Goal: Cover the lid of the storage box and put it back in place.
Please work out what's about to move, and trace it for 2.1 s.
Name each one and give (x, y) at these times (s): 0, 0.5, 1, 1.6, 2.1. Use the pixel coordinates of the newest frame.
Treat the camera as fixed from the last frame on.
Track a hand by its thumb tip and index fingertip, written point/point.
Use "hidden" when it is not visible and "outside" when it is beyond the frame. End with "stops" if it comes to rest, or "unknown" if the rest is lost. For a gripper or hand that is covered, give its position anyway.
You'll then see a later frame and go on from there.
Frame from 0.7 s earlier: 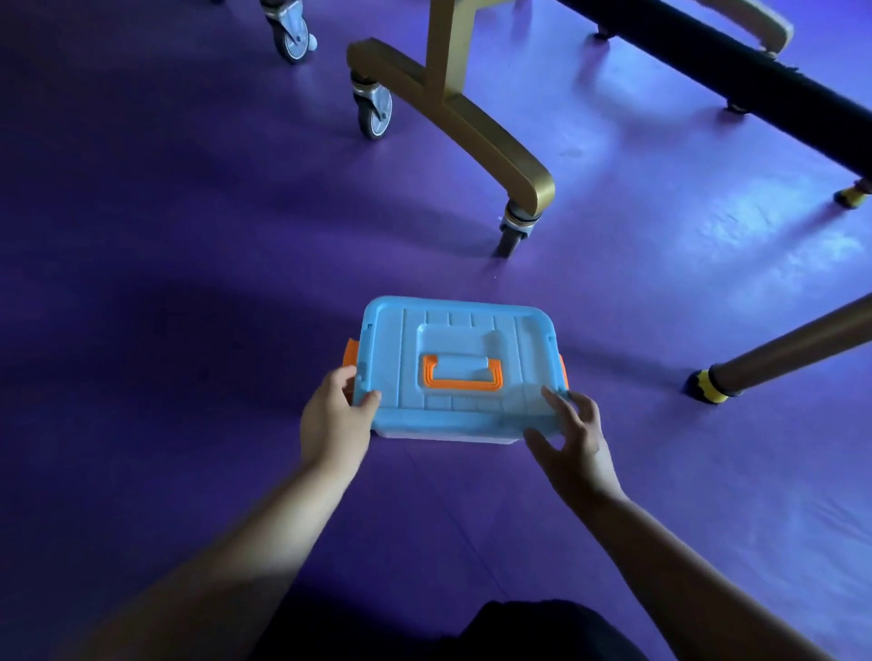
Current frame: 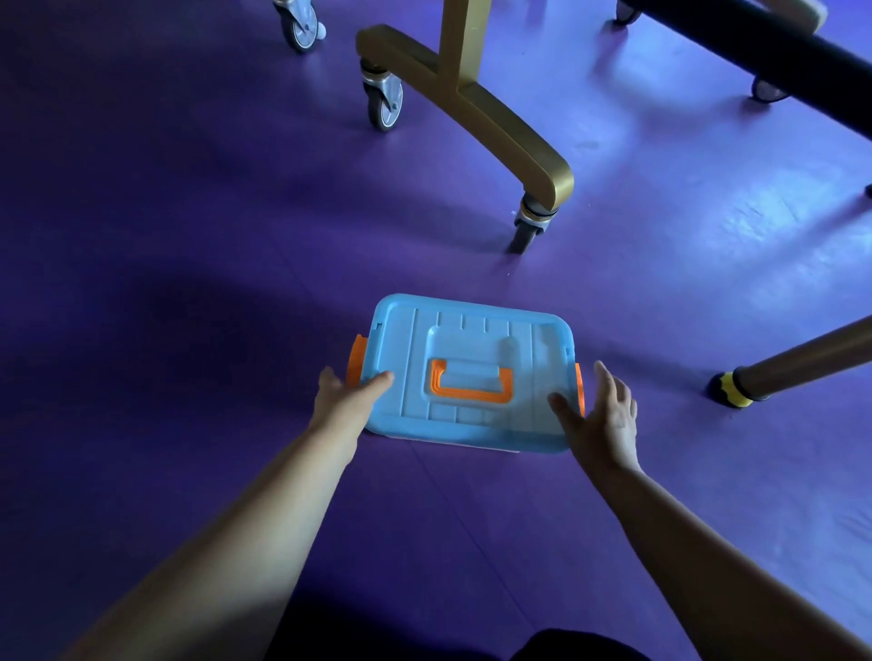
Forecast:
storage box with blue lid and orange handle: (470, 373) (472, 370) (471, 370) (472, 370) (517, 345)
left hand: (391, 370)/(355, 372) (378, 365)/(354, 346) (389, 368)/(373, 325) (387, 366)/(365, 323) (469, 383)/(447, 400)
right hand: (552, 398)/(597, 365) (548, 391)/(560, 386) (553, 393)/(565, 367) (553, 396)/(572, 365) (549, 400)/(570, 426)

